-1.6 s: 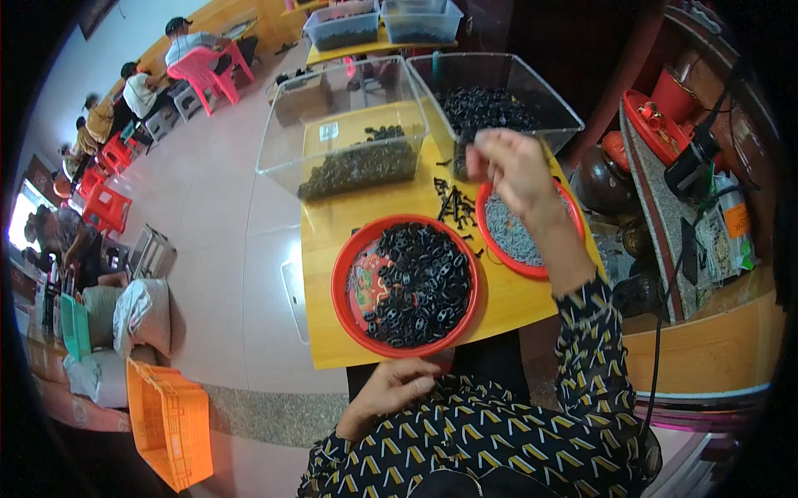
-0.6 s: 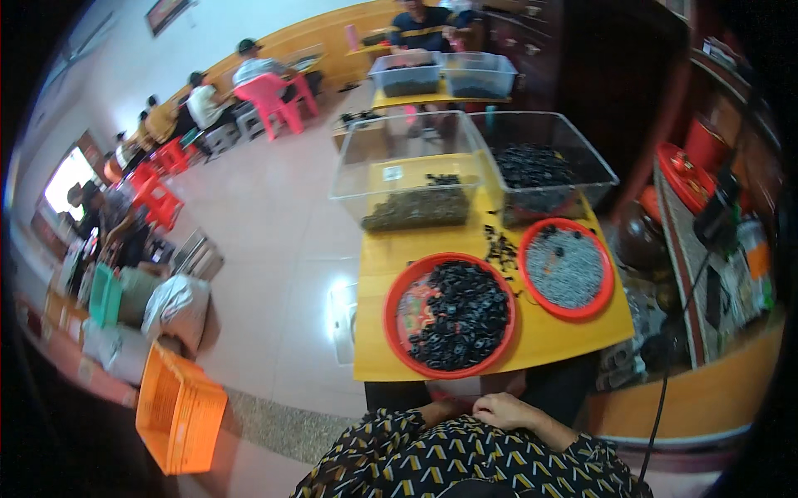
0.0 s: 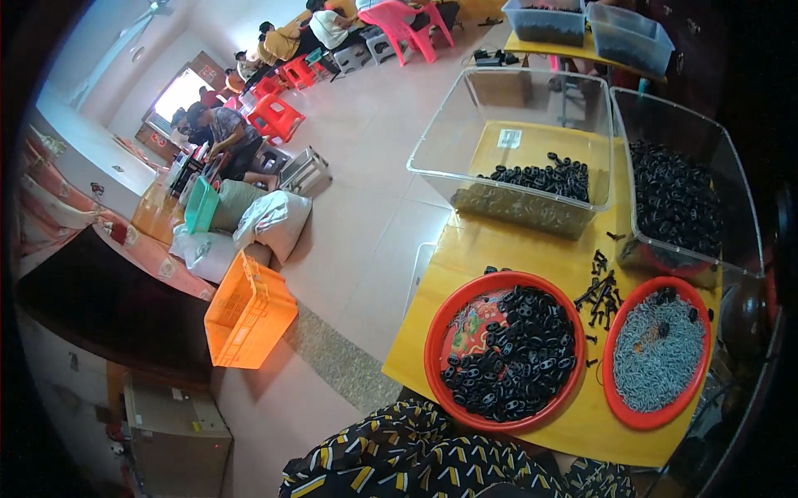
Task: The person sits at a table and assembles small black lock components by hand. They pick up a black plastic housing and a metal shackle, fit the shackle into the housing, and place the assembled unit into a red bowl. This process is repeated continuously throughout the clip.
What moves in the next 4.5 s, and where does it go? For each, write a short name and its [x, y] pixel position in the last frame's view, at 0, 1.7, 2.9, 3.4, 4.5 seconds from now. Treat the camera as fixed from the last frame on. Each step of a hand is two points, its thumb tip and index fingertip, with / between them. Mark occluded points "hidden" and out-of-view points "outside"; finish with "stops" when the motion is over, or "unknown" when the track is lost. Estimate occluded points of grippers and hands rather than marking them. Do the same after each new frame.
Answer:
black plastic lock housing: hidden hidden hidden [518, 334] [505, 345]
right hand: [500, 428]/[502, 427] [454, 382]/[454, 372] [514, 305]/[513, 296] [518, 309]/[510, 297] [512, 345]/[515, 342]

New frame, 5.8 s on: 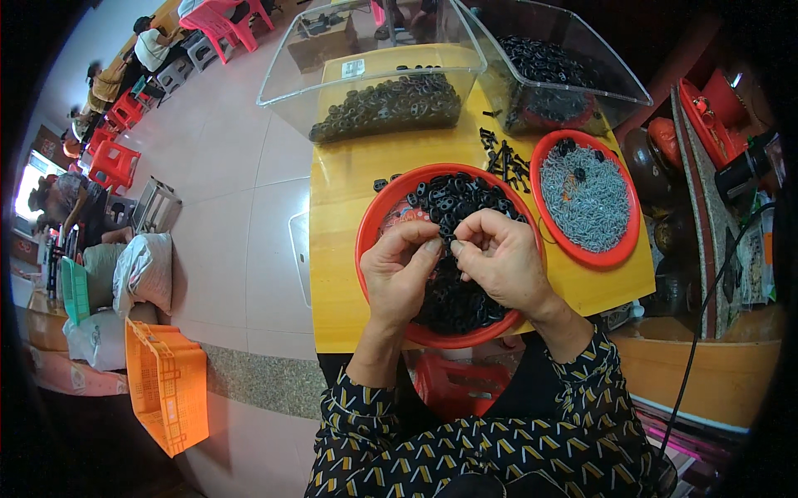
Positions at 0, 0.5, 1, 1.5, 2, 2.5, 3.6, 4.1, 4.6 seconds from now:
black plastic lock housing: [449, 239] [455, 236] [453, 238] [450, 245] [460, 227] [457, 230] [450, 243] [450, 248] [452, 252]
left hand: [437, 241]/[434, 228] [444, 243]/[441, 228] [438, 244]/[433, 226] [440, 250]/[440, 240] [415, 258]/[415, 237] [424, 262]/[422, 250] [446, 255]/[441, 229] [446, 260]/[445, 237] [449, 264]/[451, 241]

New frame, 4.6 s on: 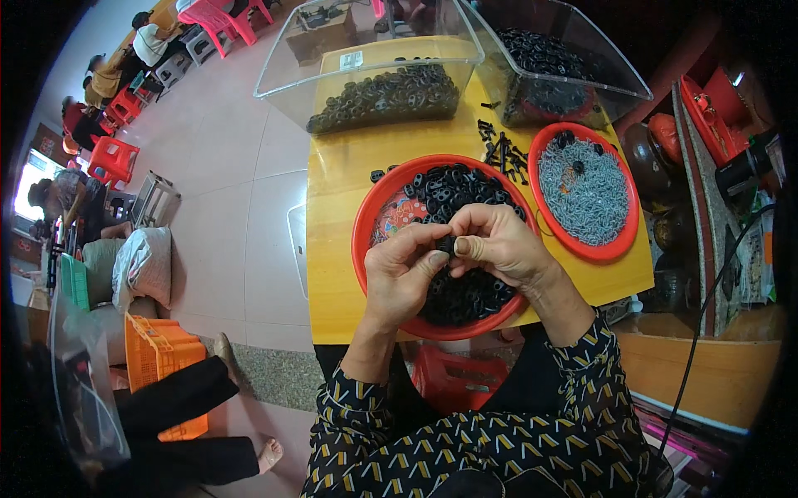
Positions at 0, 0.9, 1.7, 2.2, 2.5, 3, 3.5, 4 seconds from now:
left hand: [446, 255]/[448, 231] [440, 245]/[439, 218] [390, 227]/[376, 202] [385, 243]/[387, 235] [393, 246]/[389, 237] [395, 242]/[393, 239] [411, 240]/[406, 230] [414, 237]/[405, 220]
right hand: [456, 244]/[452, 237] [451, 234]/[448, 232] [508, 122]/[511, 131] [466, 191]/[467, 185] [453, 239]/[451, 229] [450, 209]/[442, 204] [446, 246]/[446, 242] [458, 238]/[455, 228]

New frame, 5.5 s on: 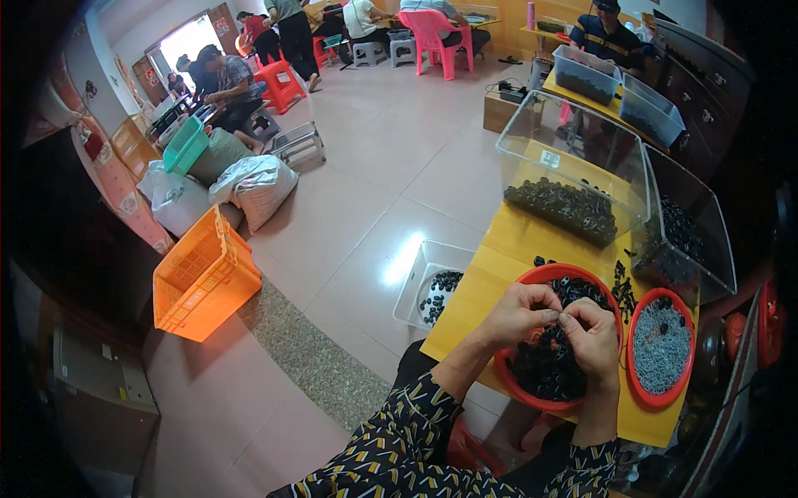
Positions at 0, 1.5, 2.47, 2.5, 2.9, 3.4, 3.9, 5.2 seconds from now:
black plastic lock housing: [560, 312] [582, 315] [568, 321] [569, 321] [566, 319] [568, 314] [600, 312] [583, 317]
left hand: [558, 316]/[557, 315] [561, 306]/[561, 294] [559, 314]/[559, 296] [559, 314]/[559, 296] [560, 317]/[562, 303] [560, 315]/[563, 311] [543, 335]/[537, 330] [554, 308]/[559, 300]
right hand: [563, 318]/[565, 321] [589, 315]/[589, 315] [571, 324]/[571, 321] [571, 324]/[571, 320] [569, 324]/[570, 322] [569, 317]/[566, 318] [599, 315]/[600, 312] [586, 319]/[585, 319]

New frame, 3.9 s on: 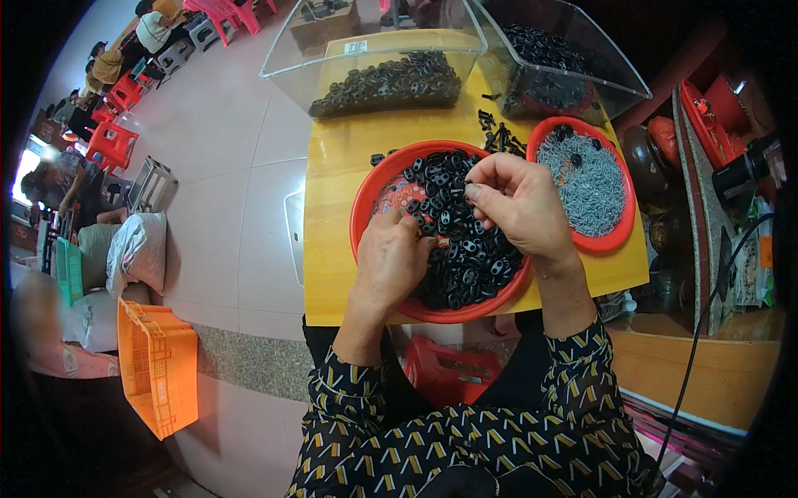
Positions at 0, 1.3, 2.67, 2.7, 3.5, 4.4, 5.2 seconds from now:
black plastic lock housing: [469, 184] [448, 202] [441, 211] [440, 211] [436, 222] hidden hidden
black plastic lock cover: hidden [411, 206] [432, 212] [431, 213] [431, 223] hidden hidden
left hand: [423, 238]/[414, 236] [407, 209]/[411, 196] [433, 226]/[430, 202] [433, 226]/[430, 202] [435, 232]/[433, 207] [399, 210]/[388, 178] [399, 230]/[394, 221]
right hand: [470, 189]/[469, 185] [453, 203]/[453, 202] [448, 213]/[450, 214] [448, 213]/[449, 215] [444, 221]/[444, 215] [460, 203]/[459, 206] [458, 199]/[459, 194]

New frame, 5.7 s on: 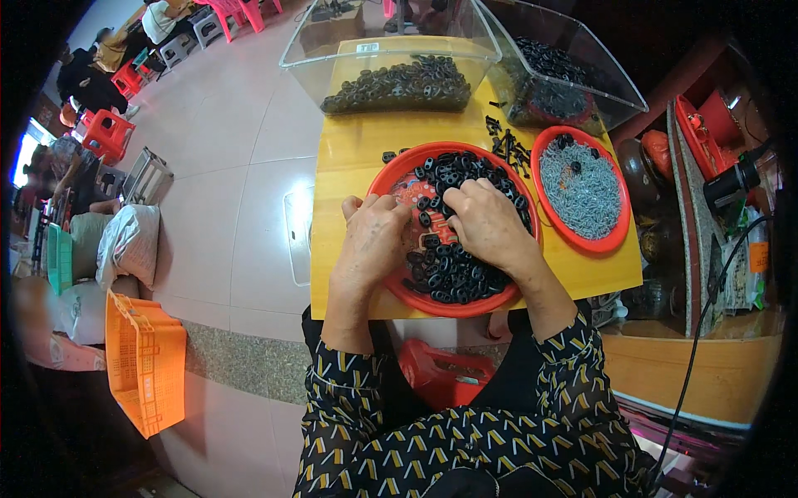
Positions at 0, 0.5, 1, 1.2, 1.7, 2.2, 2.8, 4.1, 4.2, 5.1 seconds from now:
small metal shackle: hidden hidden hidden [402, 197] [403, 194] [417, 199] [419, 195] [407, 193] [407, 192] [406, 198]
left hand: [409, 234]/[406, 223] [407, 228]/[407, 219] [405, 221]/[405, 205] [397, 209]/[399, 198] [398, 202]/[397, 191] [413, 204]/[409, 190] [412, 202]/[415, 192] [403, 198]/[409, 192] stops
right hand: [456, 217]/[457, 204] [472, 204]/[470, 201] [453, 238]/[456, 232] [452, 236]/[453, 231] [451, 222]/[452, 217] [425, 205]/[424, 213] [428, 199]/[429, 203] [475, 233]/[473, 228] [471, 234]/[471, 229] [458, 232]/[452, 222]

